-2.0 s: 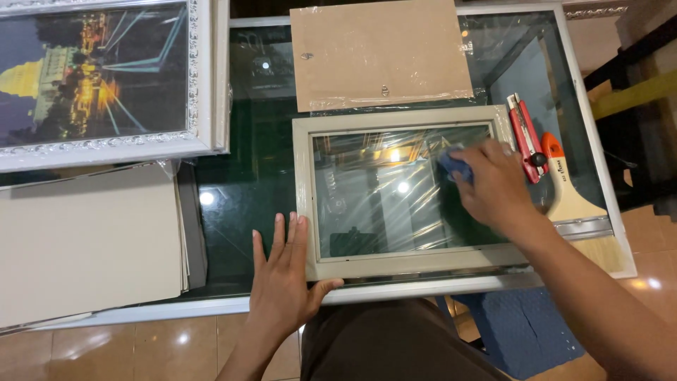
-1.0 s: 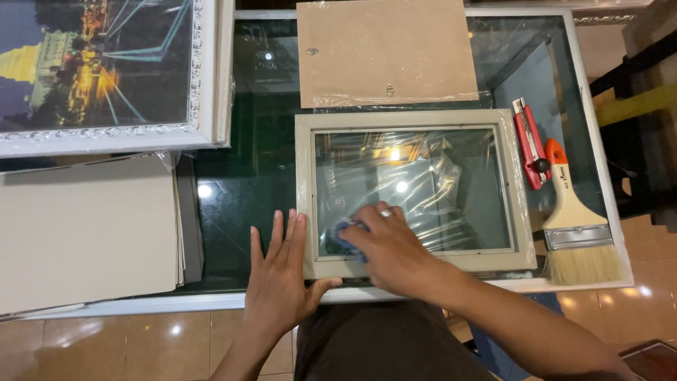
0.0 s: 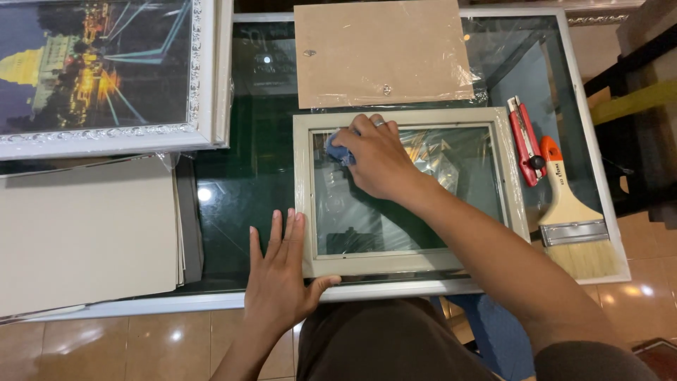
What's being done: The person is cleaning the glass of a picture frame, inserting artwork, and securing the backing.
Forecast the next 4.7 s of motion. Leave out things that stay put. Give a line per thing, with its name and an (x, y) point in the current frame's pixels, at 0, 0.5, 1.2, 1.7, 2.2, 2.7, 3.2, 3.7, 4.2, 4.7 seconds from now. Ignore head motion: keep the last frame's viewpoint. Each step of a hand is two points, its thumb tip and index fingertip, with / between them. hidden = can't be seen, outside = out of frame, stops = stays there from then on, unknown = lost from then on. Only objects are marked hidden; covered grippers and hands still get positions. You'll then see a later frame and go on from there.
blue cleaning cloth: (338, 148) (466, 171) (406, 238) (346, 230) (344, 161) (474, 137) (441, 152) (405, 180) (371, 224) (337, 240)
right hand: (352, 167)/(334, 143) (469, 188)/(462, 167) (421, 264)/(398, 236) (360, 249)/(336, 225) (358, 177)/(341, 156) (474, 152)/(470, 134) (441, 162)/(433, 144) (413, 193)/(400, 172) (391, 242)/(364, 221) (365, 261)/(334, 241)

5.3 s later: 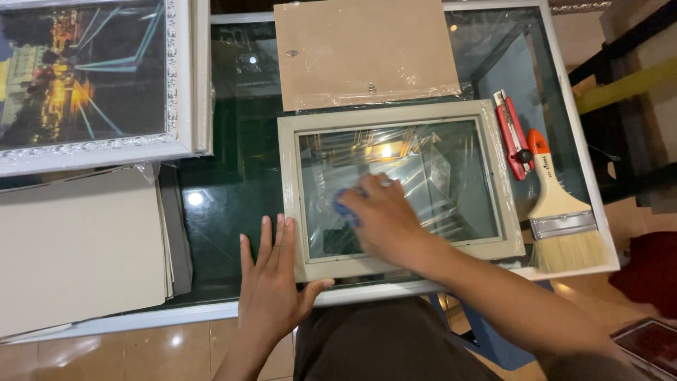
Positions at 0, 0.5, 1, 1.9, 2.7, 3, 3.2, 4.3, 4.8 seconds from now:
blue cleaning cloth: (346, 205) (447, 156) (438, 138) (520, 64) stops
wide paintbrush with orange-tipped handle: (556, 201) (556, 201) (556, 201) (556, 201) (638, 202) (430, 167) (337, 146) (560, 204) (464, 162)
left hand: (333, 280)/(285, 222) (331, 280)/(283, 221) (331, 280)/(284, 221) (337, 291)/(277, 216) (339, 296)/(281, 211) (344, 295)/(285, 208) (344, 296)/(281, 212) (344, 284)/(279, 212) (343, 286)/(279, 210)
right hand: (359, 226)/(339, 200) (448, 169)/(449, 146) (439, 146)/(440, 127) (516, 68)/(551, 20) (641, 166)/(636, 158) (438, 134)/(441, 132) (325, 141)/(327, 126) (546, 195)/(551, 186) (461, 165)/(461, 150)

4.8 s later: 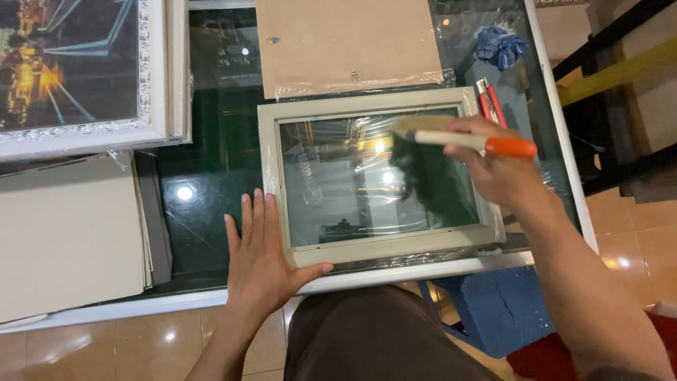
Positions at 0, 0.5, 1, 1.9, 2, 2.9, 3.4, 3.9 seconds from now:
wide paintbrush with orange-tipped handle: (444, 137) (384, 118) (326, 124) (400, 203) (474, 149) (505, 156) (322, 191) (325, 183)
left hand: (332, 269)/(266, 195) (333, 270)/(267, 195) (333, 269)/(251, 195) (333, 268)/(262, 193) stops
right hand: (445, 145)/(445, 131) (393, 130)/(389, 111) (336, 134)/(328, 115) (401, 210)/(390, 193) (487, 138)/(483, 123) (522, 150)/(515, 133) (317, 192)/(306, 170) (342, 199)/(307, 189)

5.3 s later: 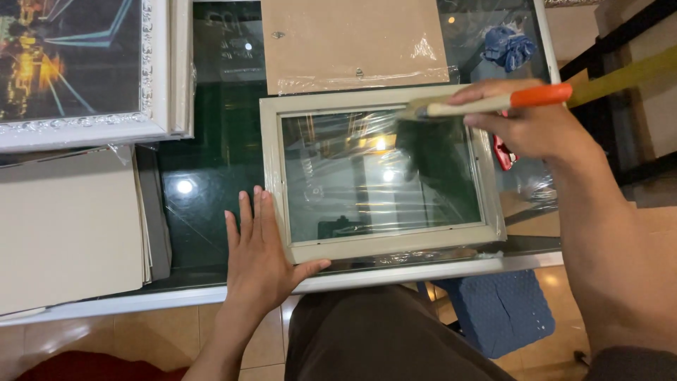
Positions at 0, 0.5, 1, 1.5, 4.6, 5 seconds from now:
wide paintbrush with orange-tipped handle: (460, 107) (444, 184) (513, 179) (358, 117) (564, 178) (564, 178)
artwork sheet with grey-white back: (69, 231) (69, 231) (69, 231) (69, 231) outside (316, 187)
left hand: (328, 265)/(260, 196) (331, 265)/(261, 194) (330, 266)/(261, 195) (330, 265)/(261, 191) outside (157, 223)/(162, 220)
right hand: (475, 119)/(463, 104) (439, 186)/(440, 163) (505, 179)/(506, 166) (350, 117)/(350, 100) (458, 218)/(476, 187) (466, 229)/(470, 169)

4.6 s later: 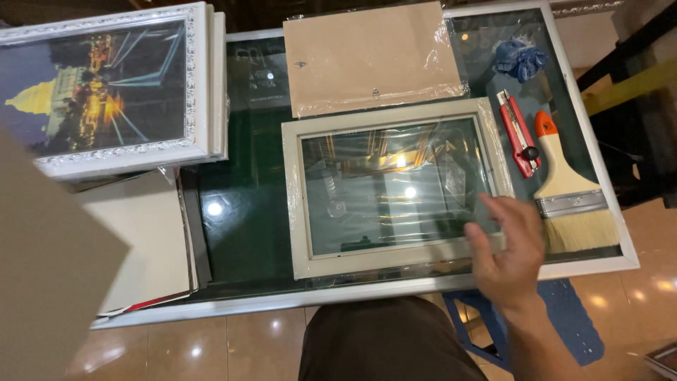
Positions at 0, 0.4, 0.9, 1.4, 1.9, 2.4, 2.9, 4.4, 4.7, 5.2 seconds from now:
artwork sheet with grey-white back: (48, 265) (330, 211) (423, 203) (385, 190) (384, 188) (392, 191) stops
clear plastic wrap: (374, 72) (374, 72) (374, 72) (374, 72) (374, 72) (374, 72) (367, 85) (390, 189) (395, 186) (400, 180)
left hand: (38, 302)/(38, 303) (191, 242)/(195, 240) (298, 221)/(290, 202) (353, 231)/(339, 184) (369, 208)/(349, 160) (303, 122)/(274, 106) (306, 113)/(300, 109) (428, 293)/(418, 204) (427, 266)/(419, 222) (431, 268)/(424, 232)
right hand: (468, 226)/(483, 195) (472, 235)/(474, 178) (508, 204)/(514, 180) (431, 211)/(433, 172) (399, 201)/(405, 147) (442, 105)/(467, 76) (442, 94)/(440, 96) (449, 173)/(449, 138) (384, 90)/(401, 28) (369, 78)/(385, 11)

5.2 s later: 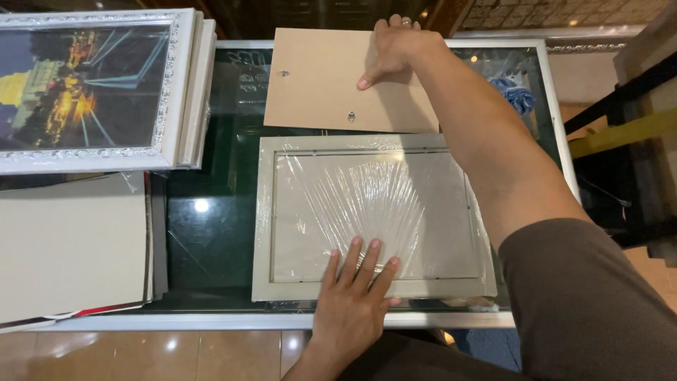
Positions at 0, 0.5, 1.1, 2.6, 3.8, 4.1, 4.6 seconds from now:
brown backing board with metal hangers: (354, 80) (341, 98) (349, 221) (358, 212) stops
clear plastic wrap: (370, 210) (355, 215) hidden hidden hidden hidden hidden
left hand: (398, 299)/(395, 261) (390, 297)/(386, 259) (386, 291)/(377, 288) (302, 268)/(279, 225) (447, 209)/(464, 192) (455, 205)/(462, 198) (452, 202)/(474, 185)
right hand: (361, 95)/(386, 30) (377, 80)/(419, 46) (393, 313)/(379, 255) (419, 259)/(438, 231) (471, 212)/(478, 212) (469, 210)/(476, 210) (468, 201)/(479, 208)

